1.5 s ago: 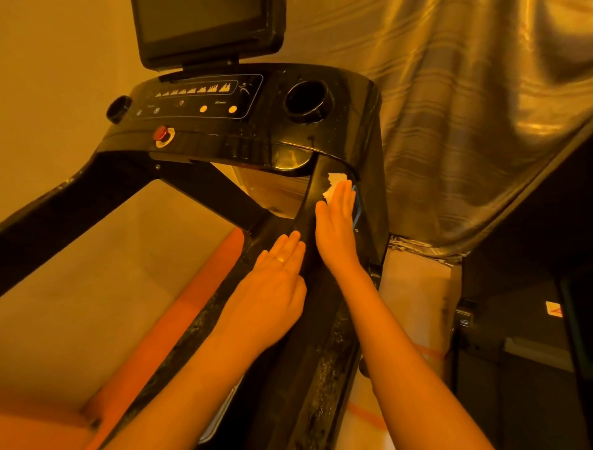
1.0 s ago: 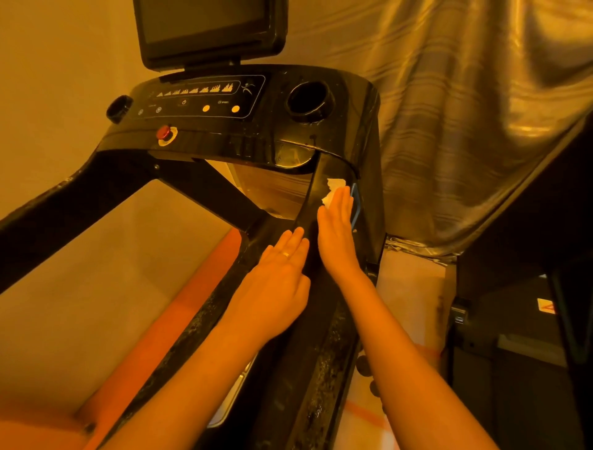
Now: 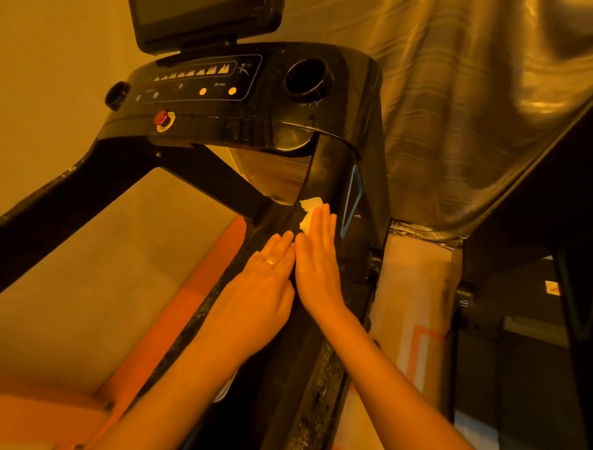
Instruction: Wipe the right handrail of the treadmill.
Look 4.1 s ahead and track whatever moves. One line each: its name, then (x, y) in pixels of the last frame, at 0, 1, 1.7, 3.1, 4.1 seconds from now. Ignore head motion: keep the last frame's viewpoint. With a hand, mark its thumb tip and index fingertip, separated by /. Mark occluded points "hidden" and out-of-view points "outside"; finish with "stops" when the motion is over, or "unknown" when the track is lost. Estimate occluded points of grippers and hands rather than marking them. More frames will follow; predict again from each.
folded white cleaning wipe: (310, 212) (312, 219) (303, 243) (298, 272) (282, 312)
left hand: (289, 273)/(296, 226) (272, 302)/(284, 260) (268, 303)/(284, 265) (234, 371)/(253, 324) (209, 405)/(225, 349)
right hand: (300, 229)/(321, 201) (308, 234)/(323, 209) (296, 263)/(315, 235) (286, 294)/(309, 265) (275, 337)/(298, 300)

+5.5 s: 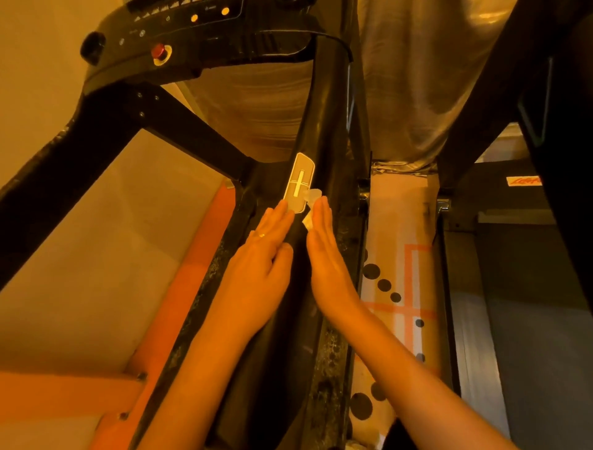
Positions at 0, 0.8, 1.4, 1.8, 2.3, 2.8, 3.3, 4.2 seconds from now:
folded white cleaning wipe: (312, 206) (308, 226) (289, 296) (286, 317) (268, 393) (300, 389) (348, 208) (345, 67)
left hand: (287, 239)/(292, 198) (280, 278)/(280, 232) (277, 276)/(280, 232) (276, 276)/(279, 232) (275, 277)/(279, 233) (274, 274)/(281, 233) (303, 183)/(308, 154) (328, 119)/(326, 89)
right hand: (308, 229)/(320, 198) (306, 251)/(320, 217) (282, 336)/(301, 288) (274, 351)/(299, 300) (235, 449)/(282, 364) (314, 394)/(317, 359) (358, 206)/(357, 188) (350, 75)/(351, 63)

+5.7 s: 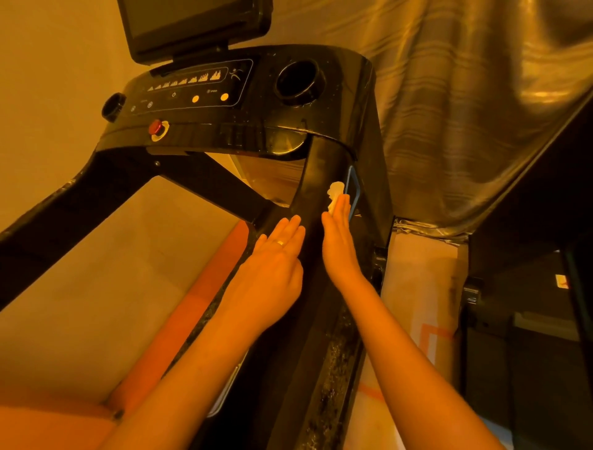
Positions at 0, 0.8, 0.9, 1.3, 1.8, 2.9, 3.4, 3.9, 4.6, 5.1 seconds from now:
folded white cleaning wipe: (335, 196) (327, 211) (332, 193) (326, 223) (318, 237) (313, 256) (299, 282) (296, 284) (279, 326) (268, 353)
left hand: (297, 253)/(303, 216) (285, 291)/(293, 245) (284, 290)/(292, 245) (283, 290)/(292, 247) (276, 309)/(286, 264) (262, 327)/(272, 279) (262, 322)/(274, 277) (233, 410)/(254, 343) (209, 442)/(233, 383) (211, 436)/(233, 376)
right hand: (324, 212)/(344, 192) (317, 221)/(336, 206) (321, 208)/(337, 197) (313, 235)/(335, 215) (304, 254)/(328, 232) (301, 276)/(323, 252) (287, 302)/(313, 276) (284, 304)/(311, 277) (264, 357)/(294, 322) (254, 380)/(286, 342)

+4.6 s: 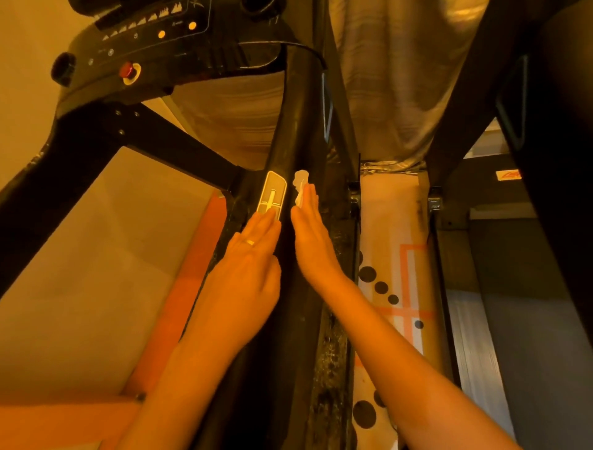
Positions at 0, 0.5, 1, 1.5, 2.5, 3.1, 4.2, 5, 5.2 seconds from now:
folded white cleaning wipe: (300, 186) (297, 205) (296, 224) (291, 248) (270, 357) (264, 405) (300, 377) (331, 178) (335, 144)
left hand: (275, 251)/(281, 208) (274, 249)/(279, 207) (264, 271)/(267, 226) (265, 272)/(269, 230) (250, 342)/(264, 294) (244, 358)/(265, 300) (246, 318)/(265, 275) (291, 164)/(300, 137) (300, 138)/(303, 115)
right hand: (295, 207)/(309, 184) (292, 223)/(308, 198) (292, 244)/(306, 217) (284, 275)/(300, 241) (260, 397)/(279, 341) outside/(278, 372) (310, 379)/(307, 353) (322, 192)/(340, 154) (327, 160)/(341, 120)

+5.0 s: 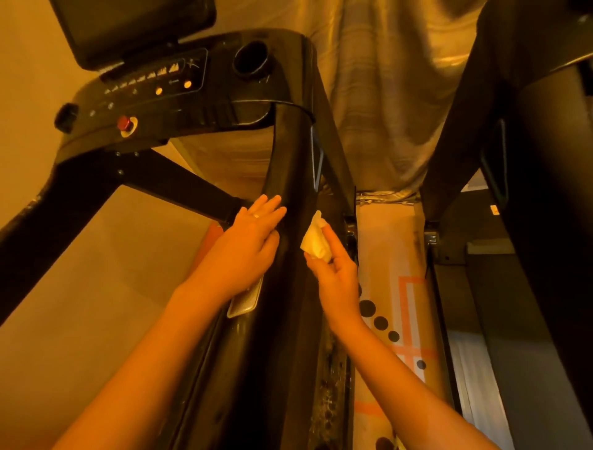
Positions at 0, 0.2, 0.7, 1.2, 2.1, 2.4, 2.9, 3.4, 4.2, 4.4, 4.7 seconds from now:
folded white cleaning wipe: (316, 239) (321, 202) (310, 146) (311, 145) (305, 117) (309, 127) (316, 143) (317, 158) (318, 151) (318, 156) (316, 142)
left hand: (276, 227)/(285, 199) (286, 197)/(290, 174) (288, 185)/(288, 159) stops
right hand: (307, 252)/(324, 217) (314, 218)/(326, 180) (303, 161)/(311, 137) (303, 160)/(311, 142) (303, 131)/(308, 113) (319, 139)/(322, 132) (316, 156)/(318, 142) (315, 173)/(317, 158) (315, 163)/(318, 151) (314, 168)/(316, 156) (317, 155)/(318, 145)

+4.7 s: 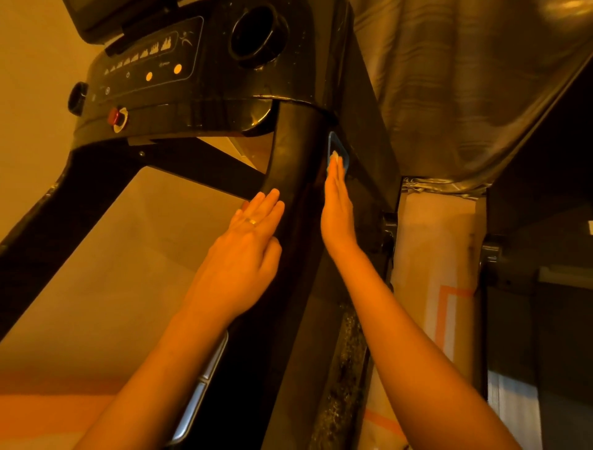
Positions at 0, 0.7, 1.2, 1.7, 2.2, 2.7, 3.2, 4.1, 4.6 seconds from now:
folded white cleaning wipe: (334, 157) (318, 211) (328, 206) (327, 220) (323, 209) (346, 161) (316, 228) (315, 250) (307, 252)
left hand: (276, 232)/(283, 191) (275, 232)/(281, 193) (275, 232)/(281, 193) (275, 232)/(281, 194) (276, 232)/(281, 194) (277, 231)/(282, 192) (275, 234)/(281, 196) (271, 252)/(275, 207) (271, 253)/(274, 209)
right hand: (331, 176)/(337, 158) (305, 233)/(318, 206) (313, 229)/(325, 205) (318, 238)/(328, 217) (314, 232)/(325, 208) (342, 174)/(347, 164) (307, 255)/(318, 228) (301, 277)/(317, 246) (291, 284)/(308, 253)

